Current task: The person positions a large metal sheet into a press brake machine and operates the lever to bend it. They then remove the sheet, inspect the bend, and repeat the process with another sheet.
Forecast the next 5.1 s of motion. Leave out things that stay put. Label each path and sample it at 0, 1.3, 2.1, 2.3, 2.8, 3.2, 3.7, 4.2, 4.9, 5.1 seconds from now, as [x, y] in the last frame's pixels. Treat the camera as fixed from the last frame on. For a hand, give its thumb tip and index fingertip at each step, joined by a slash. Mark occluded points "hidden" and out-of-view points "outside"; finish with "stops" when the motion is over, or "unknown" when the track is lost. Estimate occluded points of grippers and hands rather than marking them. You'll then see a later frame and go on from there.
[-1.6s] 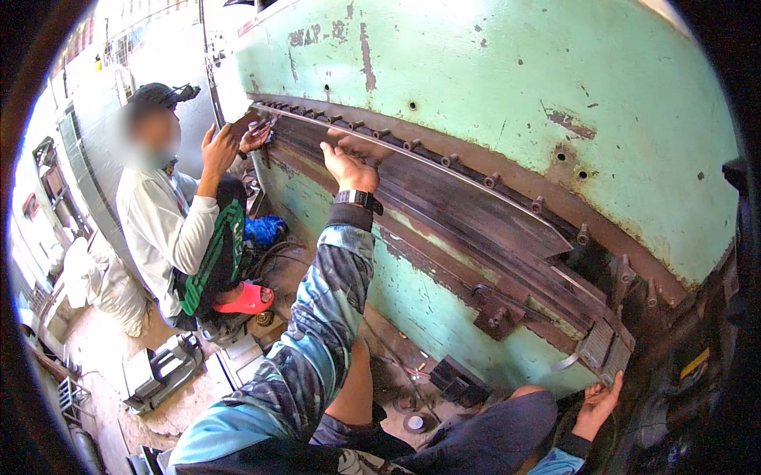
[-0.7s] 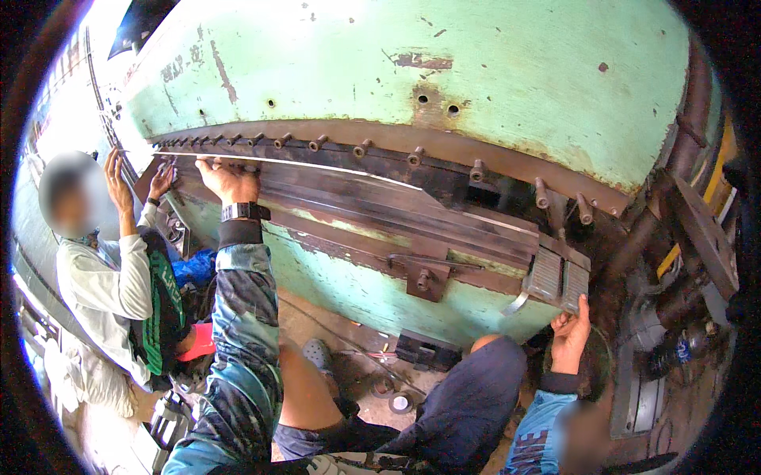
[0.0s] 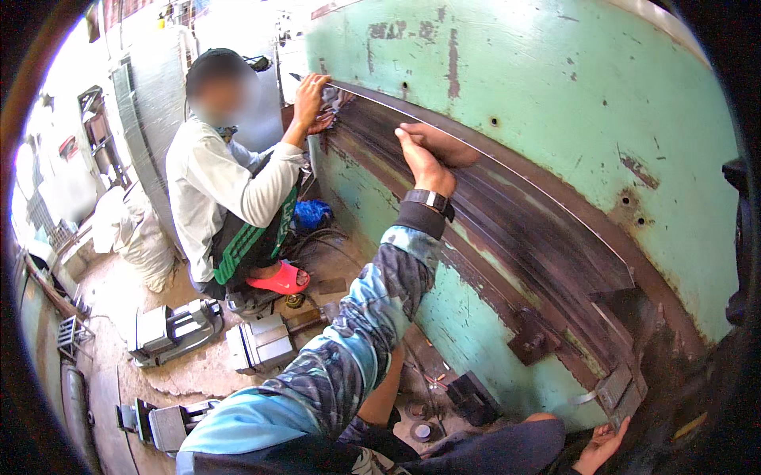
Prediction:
large shiny metal sheet: [470, 172] [424, 197] [373, 196] [378, 201] [400, 196] [414, 199] [424, 191] [435, 185] [461, 195] [455, 198]
left hand: [391, 129]/[419, 122] [352, 88]/[356, 80] [348, 93]/[354, 88] [350, 92]/[356, 88] [359, 97]/[363, 89] [356, 96]/[359, 88] [354, 89]/[351, 77] [382, 117]/[379, 98] [408, 126]/[401, 116] [402, 129]/[398, 115]
right hand: [623, 423]/[625, 414] [592, 426]/[601, 428] [592, 448]/[597, 439] [598, 445]/[606, 433] [611, 437]/[607, 431] [620, 428]/[603, 439] [620, 432]/[603, 432] [608, 393]/[579, 405] stops

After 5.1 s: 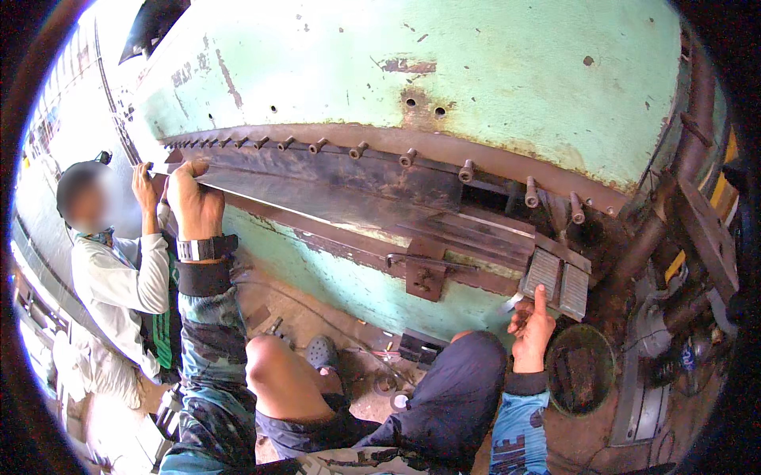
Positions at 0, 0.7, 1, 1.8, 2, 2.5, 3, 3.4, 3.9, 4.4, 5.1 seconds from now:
large shiny metal sheet: [276, 194] [280, 219] [288, 232] [284, 246] [288, 249] [297, 248] [285, 255] [288, 250] [264, 240] [264, 252] [289, 243]
left hand: [201, 164]/[195, 154] [204, 203]/[201, 195] [205, 223]/[203, 211] [237, 285]/[236, 277] [244, 294]/[254, 292] [250, 310]/[255, 308] [241, 314]/[255, 321] [255, 312]/[265, 314] [346, 228]/[343, 190] [376, 219]/[381, 211] [357, 221]/[361, 206]
right hand: [543, 284]/[523, 306] [541, 288]/[522, 307] [541, 288]/[521, 307] [521, 300]/[503, 319] [465, 287]/[458, 288] [423, 258]/[421, 262] [408, 265]/[409, 263] [407, 272]/[402, 270] [415, 277]/[410, 270] [429, 276]/[427, 263] [417, 282]/[413, 279]

